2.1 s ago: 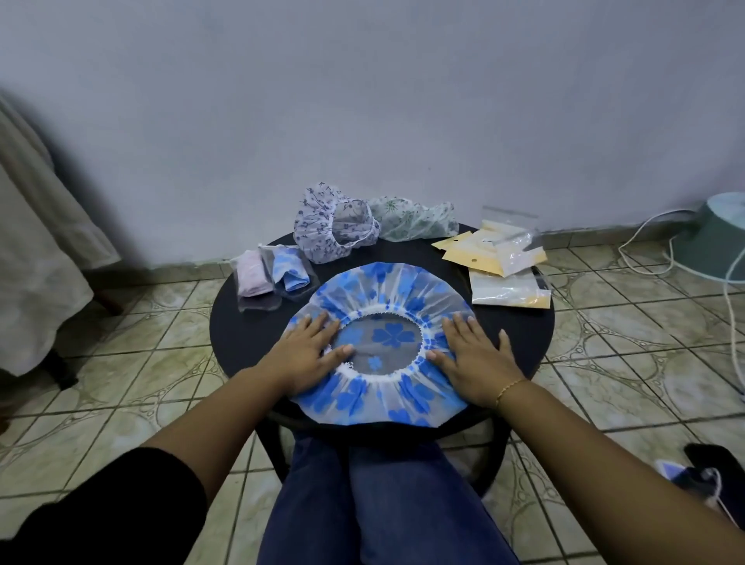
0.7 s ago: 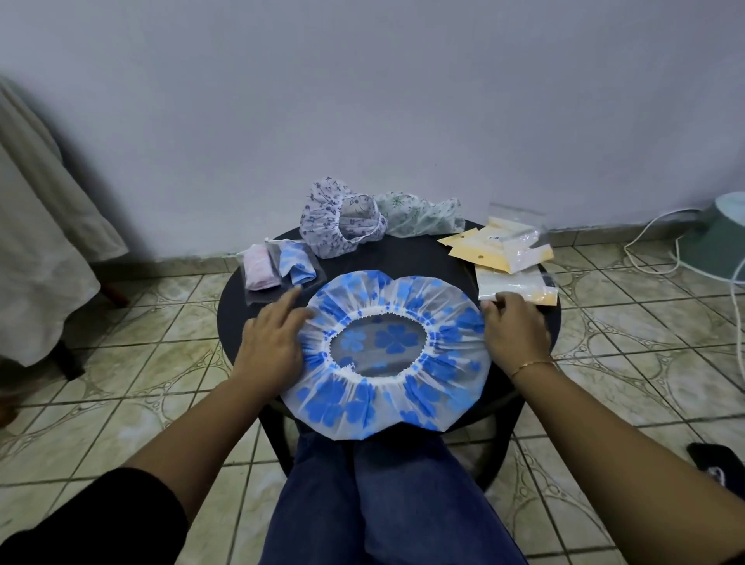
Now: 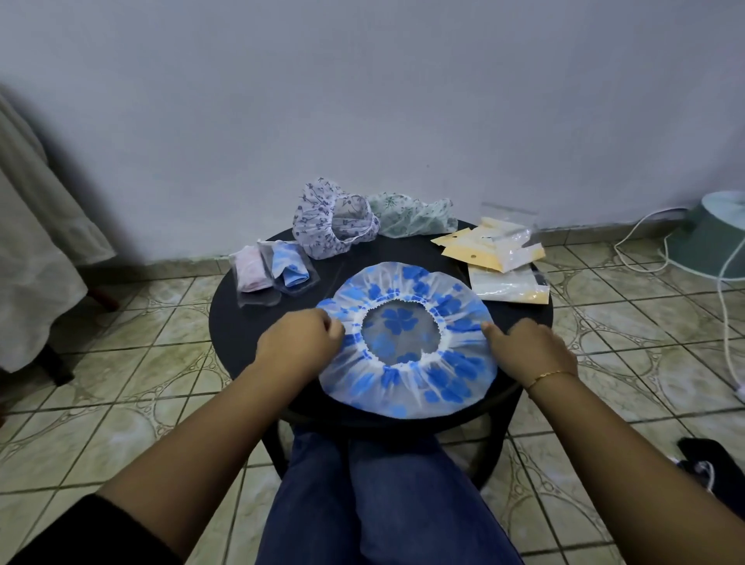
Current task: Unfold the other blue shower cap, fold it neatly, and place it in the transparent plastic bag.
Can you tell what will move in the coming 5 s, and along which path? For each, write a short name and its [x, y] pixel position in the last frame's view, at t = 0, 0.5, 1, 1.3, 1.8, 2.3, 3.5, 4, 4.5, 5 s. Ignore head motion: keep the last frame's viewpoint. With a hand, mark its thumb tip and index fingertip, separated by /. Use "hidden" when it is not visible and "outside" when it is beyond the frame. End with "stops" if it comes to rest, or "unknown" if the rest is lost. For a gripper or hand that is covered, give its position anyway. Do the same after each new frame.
blue floral shower cap: [406, 339] [404, 338] [387, 339] [380, 337] [379, 340] [380, 322] [384, 319] [385, 322] [382, 323] [382, 315]
left hand: [331, 317]/[323, 337] [316, 301]/[313, 331] [291, 307]/[282, 321] [286, 318]/[274, 331] [263, 356]/[279, 334] [287, 356]/[308, 333] [360, 332]/[360, 317] [361, 346]/[355, 296] [358, 347]/[326, 286] [348, 320]/[352, 305]
right hand: [483, 319]/[513, 337] [478, 309]/[499, 331] [468, 315]/[474, 326] [473, 317]/[476, 319] [499, 355]/[476, 332] [472, 342]/[462, 337] [418, 296]/[413, 289] [425, 296]/[426, 285] [423, 292]/[429, 302] [432, 284]/[429, 281]

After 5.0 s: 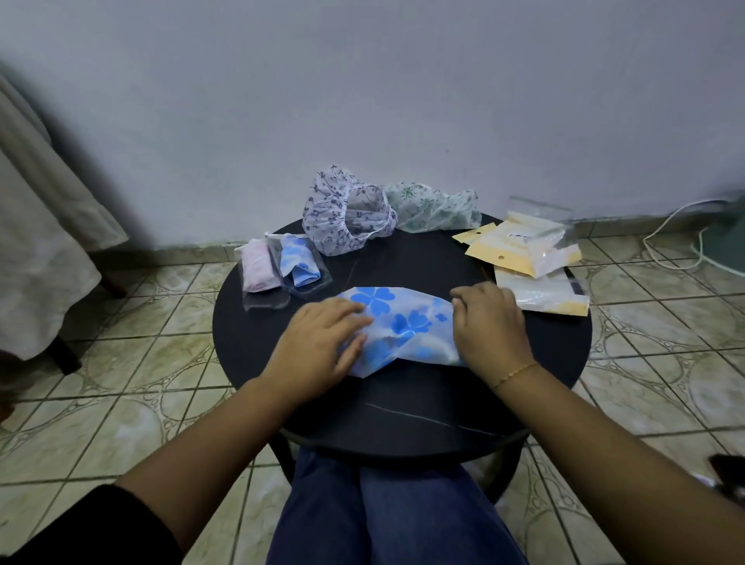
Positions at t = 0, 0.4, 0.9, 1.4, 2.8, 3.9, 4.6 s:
blue floral shower cap: [402, 327] [398, 329] [392, 330] [405, 328] [395, 342] [398, 319] [396, 327]
left hand: [364, 334]/[368, 314] [377, 351]/[372, 312] [351, 356]/[330, 313] [390, 339]/[386, 313] [404, 361]/[397, 307] [379, 363]/[393, 360] [424, 391]/[422, 371]
right hand: [459, 294]/[454, 289] [427, 349]/[453, 315] [430, 356]/[446, 309] [424, 336]/[430, 309] [392, 301]/[407, 275] [428, 372]/[408, 370] [439, 382]/[450, 399]

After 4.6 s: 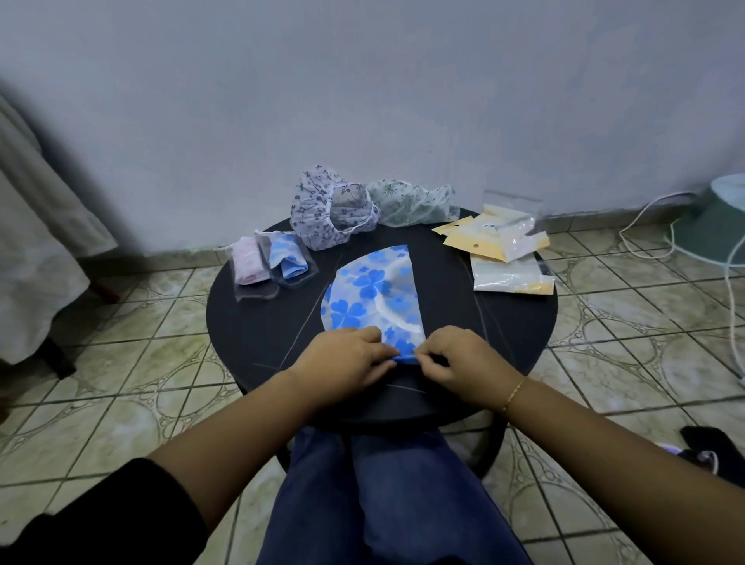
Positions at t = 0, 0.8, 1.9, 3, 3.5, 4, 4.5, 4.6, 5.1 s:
left hand: [401, 361]/[402, 347] [394, 331]/[383, 337] [389, 346]/[382, 334] [391, 329]/[373, 328] [382, 323]/[375, 308] [386, 324]/[388, 324] [377, 317]/[365, 320] [376, 315]/[364, 320] [393, 337]/[388, 316]
right hand: [415, 354]/[427, 371] [409, 326]/[418, 330] [411, 351]/[401, 325] [422, 317]/[426, 303] [403, 343]/[397, 311] [409, 336]/[401, 307] [423, 316]/[421, 302] [422, 315]/[419, 302] [415, 320]/[400, 305]

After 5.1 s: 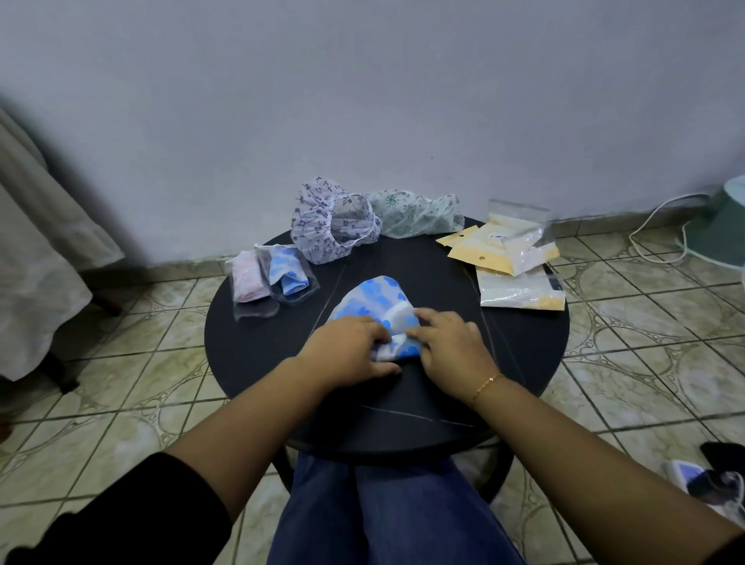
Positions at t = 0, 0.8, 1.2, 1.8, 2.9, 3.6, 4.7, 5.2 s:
blue floral shower cap: [377, 318] [383, 329] [386, 324] [392, 320] [394, 327] [355, 320] stops
left hand: [397, 358]/[391, 335] [382, 333]/[365, 340] [380, 327]/[375, 325] [397, 341]/[384, 342] [389, 328]/[387, 320] [378, 334]/[374, 298] [370, 335]/[366, 293] [371, 332]/[367, 299]
right hand: [420, 339]/[404, 323] [405, 331]/[409, 335] [413, 318]/[411, 314] [418, 338]/[410, 323] [401, 333]/[399, 326] [374, 324]/[376, 293] [384, 330]/[378, 299] [369, 328]/[371, 301]

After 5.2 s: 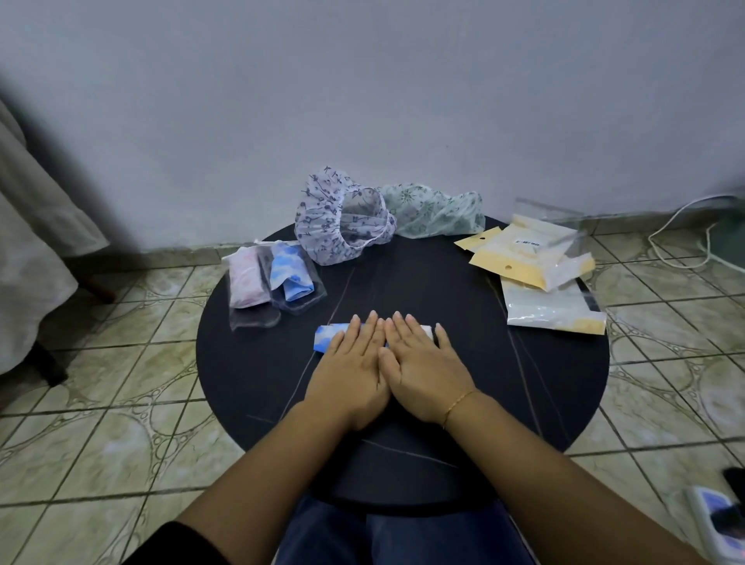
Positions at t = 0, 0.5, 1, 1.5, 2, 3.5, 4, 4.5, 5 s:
blue floral shower cap: [372, 338] [376, 338] [393, 339] [424, 302] [533, 254] [538, 263] [512, 286] [506, 301] [473, 331]
plastic bag with yellow header: [531, 252] [531, 252] [531, 252] [531, 252] [542, 253] [441, 286] [418, 327] [398, 334] [383, 350]
left hand: [385, 351]/[381, 312] [351, 356]/[346, 317] [383, 352]/[385, 356] [426, 332]/[425, 319] [504, 273]/[515, 276] [386, 292]/[393, 286] [363, 297]/[353, 282] [415, 358]/[420, 352] [390, 366]/[387, 359]
right hand: [384, 347]/[385, 313] [403, 352]/[404, 319] [407, 363]/[407, 373] [436, 327]/[431, 319] [523, 283]/[526, 272] [536, 287]/[537, 275] [513, 310]/[509, 298] [509, 320]/[504, 311] [476, 349]/[469, 344]

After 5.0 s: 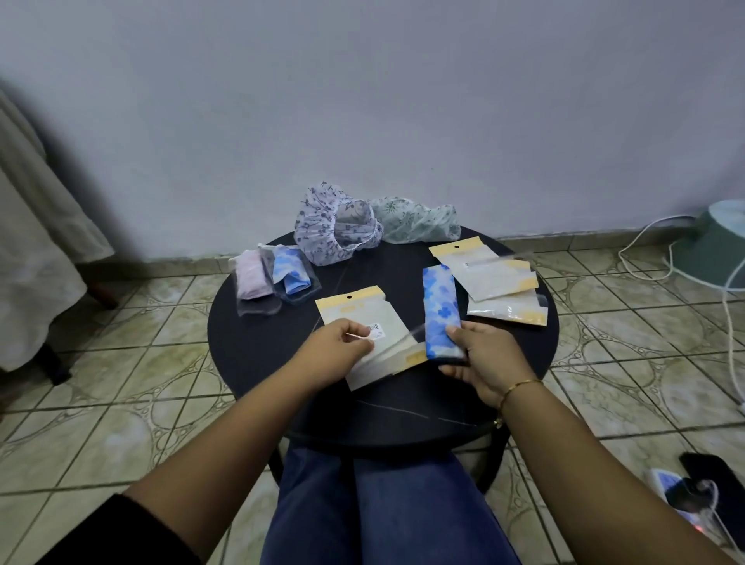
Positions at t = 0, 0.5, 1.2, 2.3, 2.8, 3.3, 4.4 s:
blue floral shower cap: [442, 312] [445, 327] [417, 375] [389, 345] [386, 329] hidden hidden
plastic bag with yellow header: [369, 334] [364, 322] [369, 316] [364, 317] [362, 312] [382, 317] [248, 245]
left hand: [373, 342]/[371, 336] [377, 380]/[381, 360] [373, 371]/[372, 328] [375, 381]/[372, 345] [376, 393]/[377, 344] [364, 383]/[386, 358] [242, 259]/[238, 256]
right hand: [444, 326]/[439, 325] [453, 336]/[451, 319] [450, 366]/[423, 361] [394, 360]/[400, 341] [378, 346]/[365, 337] [389, 342]/[394, 334] [295, 262]/[294, 258]

